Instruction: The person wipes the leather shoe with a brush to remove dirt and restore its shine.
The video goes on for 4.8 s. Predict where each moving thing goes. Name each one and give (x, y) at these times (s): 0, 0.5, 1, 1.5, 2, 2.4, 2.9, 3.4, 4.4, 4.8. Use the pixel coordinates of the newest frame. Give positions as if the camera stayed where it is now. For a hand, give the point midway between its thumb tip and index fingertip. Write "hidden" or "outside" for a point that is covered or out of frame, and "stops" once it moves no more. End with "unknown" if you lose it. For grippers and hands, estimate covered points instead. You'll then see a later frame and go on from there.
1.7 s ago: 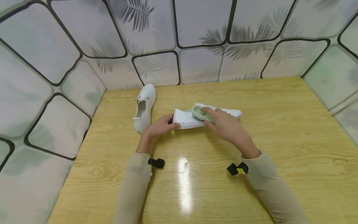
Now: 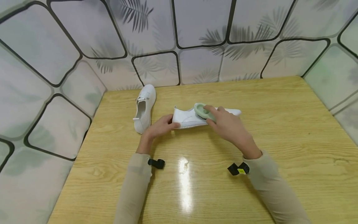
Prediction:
pale green shoe brush: (205, 113) (206, 113) (209, 113) (212, 111) (213, 109) (215, 110) (212, 108) (215, 109) (228, 111) (225, 111)
right hand: (206, 114) (207, 114) (209, 114) (211, 113) (212, 111) (213, 111) (212, 111) (216, 109) (226, 109) (226, 110)

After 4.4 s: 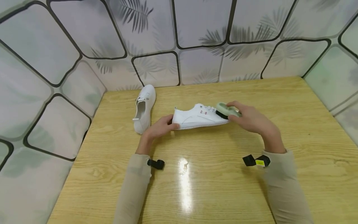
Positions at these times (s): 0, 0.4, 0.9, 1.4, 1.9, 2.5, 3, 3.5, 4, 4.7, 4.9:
pale green shoe brush: (228, 111) (225, 111) (230, 111) (237, 111) (233, 111) (238, 111) (230, 113) (233, 111) (234, 109) (224, 108) (234, 108)
right hand: (226, 110) (226, 110) (227, 109) (234, 110) (233, 109) (237, 109) (232, 111) (234, 110) (233, 110) (226, 108) (232, 107)

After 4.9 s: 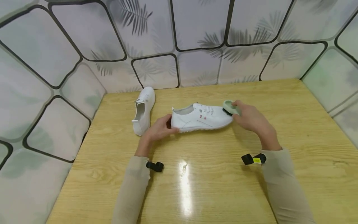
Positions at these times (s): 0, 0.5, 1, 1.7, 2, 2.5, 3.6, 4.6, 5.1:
pale green shoe brush: (232, 109) (234, 108) (234, 109) (224, 112) (235, 110) (237, 112) (229, 113) (227, 114) (223, 114)
right hand: (230, 109) (233, 108) (233, 109) (228, 113) (233, 112) (236, 112) (232, 113) (227, 116) (223, 116)

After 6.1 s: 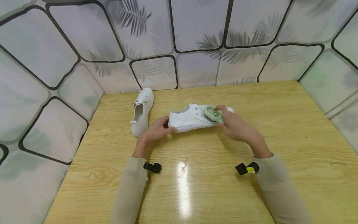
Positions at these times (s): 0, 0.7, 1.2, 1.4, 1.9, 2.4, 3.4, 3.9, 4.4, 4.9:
pale green shoe brush: (214, 115) (203, 121) (201, 122) (199, 123) (199, 121) (225, 110) (226, 110) (223, 114) (239, 109) (240, 106)
right hand: (215, 116) (203, 123) (202, 124) (201, 124) (201, 122) (221, 111) (225, 110) (224, 114) (236, 107) (237, 103)

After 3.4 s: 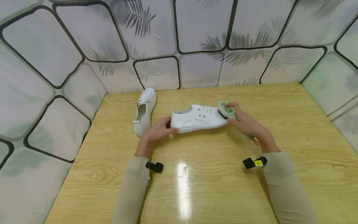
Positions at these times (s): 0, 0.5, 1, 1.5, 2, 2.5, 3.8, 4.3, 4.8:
pale green shoe brush: (228, 111) (225, 115) (241, 111) (242, 107) (244, 106) (243, 105) (230, 108) (243, 104) (236, 102)
left hand: (178, 126) (178, 127) (178, 130) (174, 124) (177, 118) (179, 122) (180, 115) stops
right hand: (228, 111) (226, 115) (238, 109) (239, 104) (241, 103) (240, 103) (228, 108) (242, 101) (240, 104)

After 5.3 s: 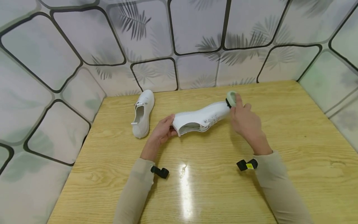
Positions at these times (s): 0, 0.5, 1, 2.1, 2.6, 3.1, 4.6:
pale green shoe brush: (231, 100) (227, 103) (225, 103) (206, 115) (199, 119) (204, 117) (187, 126)
right hand: (232, 100) (225, 104) (224, 106) (208, 115) (202, 118) (207, 117) (189, 124)

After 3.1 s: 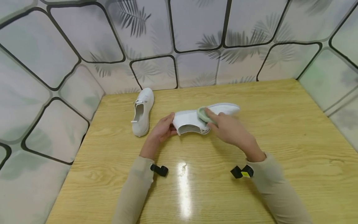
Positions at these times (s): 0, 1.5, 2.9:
pale green shoe brush: (204, 116) (187, 124) (180, 124)
right hand: (207, 115) (190, 123) (185, 126)

